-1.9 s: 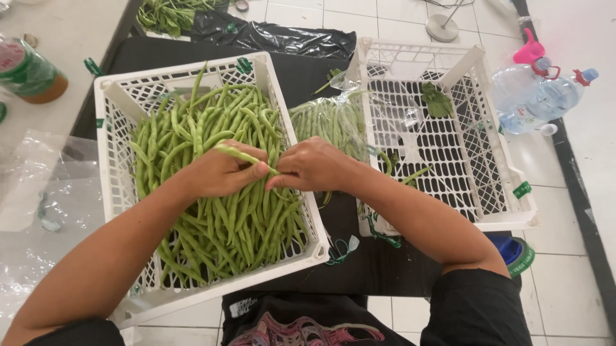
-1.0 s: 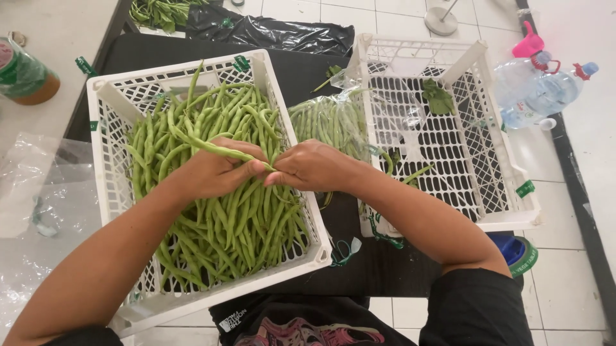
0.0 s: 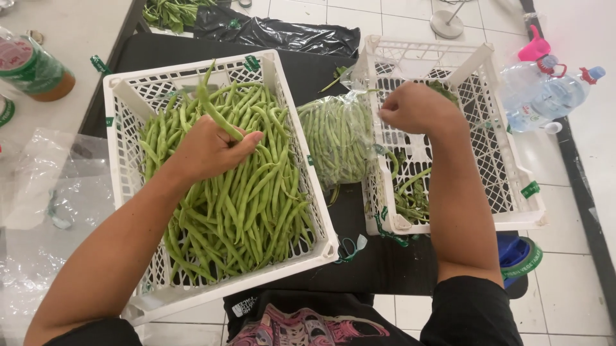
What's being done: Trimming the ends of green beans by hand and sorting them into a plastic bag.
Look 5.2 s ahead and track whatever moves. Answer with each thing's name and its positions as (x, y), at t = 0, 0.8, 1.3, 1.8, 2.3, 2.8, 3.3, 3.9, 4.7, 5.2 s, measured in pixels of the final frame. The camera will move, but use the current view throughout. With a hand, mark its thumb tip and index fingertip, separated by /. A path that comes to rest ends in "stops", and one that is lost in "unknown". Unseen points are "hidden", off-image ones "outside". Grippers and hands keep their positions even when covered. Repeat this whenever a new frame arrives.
green bean: (218, 117) (220, 137) hidden hidden hidden hidden hidden hidden hidden hidden
green bean: hidden hidden hidden hidden hidden (371, 69) (299, 140) (269, 123) (286, 152) (286, 154)
left hand: (255, 137)/(234, 165) (259, 152)/(233, 179) (250, 129)/(239, 88) (289, 159)/(277, 110) (254, 129)/(272, 129) (256, 142)/(270, 141) (273, 149)/(282, 136) (254, 123)/(257, 113) (286, 154)/(286, 148) (285, 154)/(280, 154)
right hand: (387, 120)/(386, 121) (351, 119)/(351, 122) (351, 118)/(351, 120) (348, 125)/(354, 119) (350, 123)/(357, 119) (354, 83)/(360, 75) (283, 148)/(278, 139) (297, 138)/(287, 130) (295, 157)/(298, 157) (295, 158)/(297, 155)

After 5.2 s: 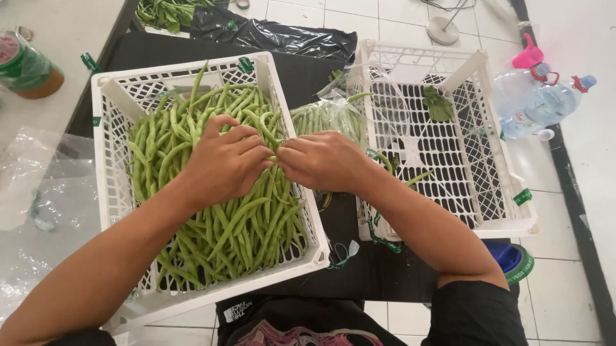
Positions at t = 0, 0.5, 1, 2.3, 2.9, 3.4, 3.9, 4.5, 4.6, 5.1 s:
green bean: (273, 159) (270, 142) (274, 148) (273, 155) (270, 154) (268, 149) (272, 156) (273, 148) (276, 143) (267, 138)
left hand: (272, 158)/(267, 158) (260, 138)/(258, 131) (261, 140)/(260, 133) (266, 158)/(270, 150) (264, 158)/(267, 147) (267, 155)/(268, 144) (262, 160)/(265, 155) (268, 161)/(270, 147) (274, 159)/(278, 140) (269, 150)/(270, 121)
right hand: (283, 162)/(285, 159) (290, 150)/(286, 145) (286, 156)/(284, 154) (283, 164)/(288, 163) (281, 165)/(294, 168) (281, 159)/(284, 161) (282, 164)/(286, 166) (281, 160)/(281, 162) (281, 158)/(282, 157) (270, 143)/(267, 145)

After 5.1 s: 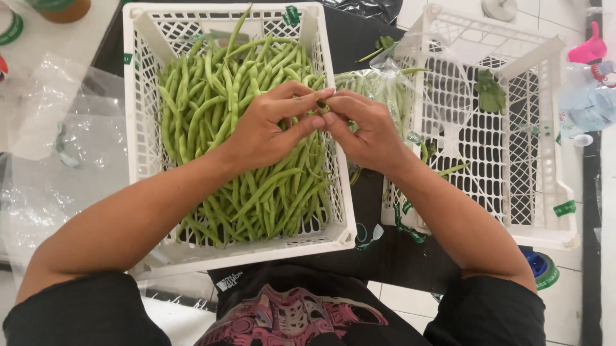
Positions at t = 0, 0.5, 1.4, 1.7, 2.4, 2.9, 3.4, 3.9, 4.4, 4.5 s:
green bean: (321, 105) (323, 117) (322, 104) (320, 100) (222, 38) hidden hidden hidden hidden hidden
left hand: (322, 118)/(330, 86) (326, 123)/(337, 98) (322, 112)/(328, 101) (319, 110)/(322, 106) (198, 3)/(210, 11) (242, 46)/(241, 61) (259, 79)/(288, 69) (265, 92)/(289, 94) (278, 98)/(292, 109) (278, 99)/(293, 107)
right hand: (324, 111)/(319, 112) (329, 120)/(325, 119) (322, 113)/(320, 112) (318, 117)/(311, 113) (419, 52)/(427, 47) (379, 106)/(383, 105) (399, 112)/(390, 106) (390, 101)/(381, 80) (404, 112)/(390, 71) (396, 119)/(396, 70)

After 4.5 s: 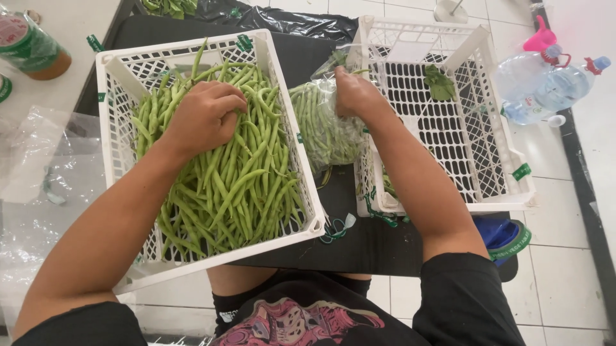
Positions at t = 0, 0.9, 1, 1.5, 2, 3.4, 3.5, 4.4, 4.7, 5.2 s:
green bean: hidden (287, 79) (276, 89) (263, 66) (275, 74) (277, 109) (273, 117) (271, 124) stops
left hand: (233, 107)/(248, 112) (249, 109)/(255, 84) (259, 124)/(259, 106) (239, 101)/(227, 119) (248, 112)/(237, 130) (256, 113)/(243, 125) (262, 120)/(249, 133) (268, 128)/(266, 123) stops
right hand: (348, 114)/(340, 73) (283, 81)/(283, 54) (275, 92)/(277, 59) (281, 78)/(293, 40) (290, 86)/(297, 55) (284, 95)/(289, 95) (276, 124)/(280, 119) (278, 127)/(272, 126) (279, 132)/(275, 133) (276, 130)/(275, 132)

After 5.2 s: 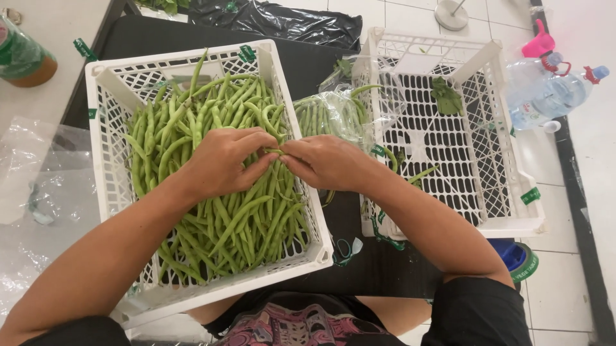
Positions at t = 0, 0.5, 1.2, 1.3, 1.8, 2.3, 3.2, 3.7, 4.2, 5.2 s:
green bean: (275, 152) (276, 147) (276, 151) (278, 153) (280, 154) (283, 150) (280, 158) (279, 151) (277, 144) (278, 138)
left hand: (274, 155)/(276, 149) (270, 149)/(272, 144) (270, 152)/(266, 142) (275, 152)/(272, 143) (276, 152)/(271, 143) (271, 145)/(267, 145) (269, 164)/(268, 161) (264, 156)/(266, 147) (259, 147)/(262, 140) (255, 142)/(256, 138)
right hand: (285, 160)/(283, 159) (290, 158)/(293, 164) (287, 163)/(293, 166) (285, 162)/(289, 164) (289, 163)/(285, 159) (292, 158)/(294, 163) (292, 164)/(306, 174) (296, 156)/(304, 163) (297, 153)/(319, 164) (304, 142)/(316, 153)

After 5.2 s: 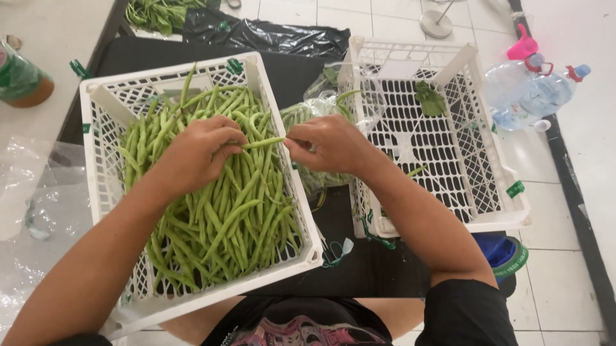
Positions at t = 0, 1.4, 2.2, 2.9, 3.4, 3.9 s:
left hand: (241, 147)/(243, 143) (243, 140)/(237, 143) (102, 89)/(200, 82) (186, 117)/(153, 125) stops
right hand: (288, 144)/(300, 155) (340, 129)/(335, 128) (340, 132)/(334, 137) (345, 132)/(334, 118) (333, 131)/(338, 123) (332, 119)/(332, 130)

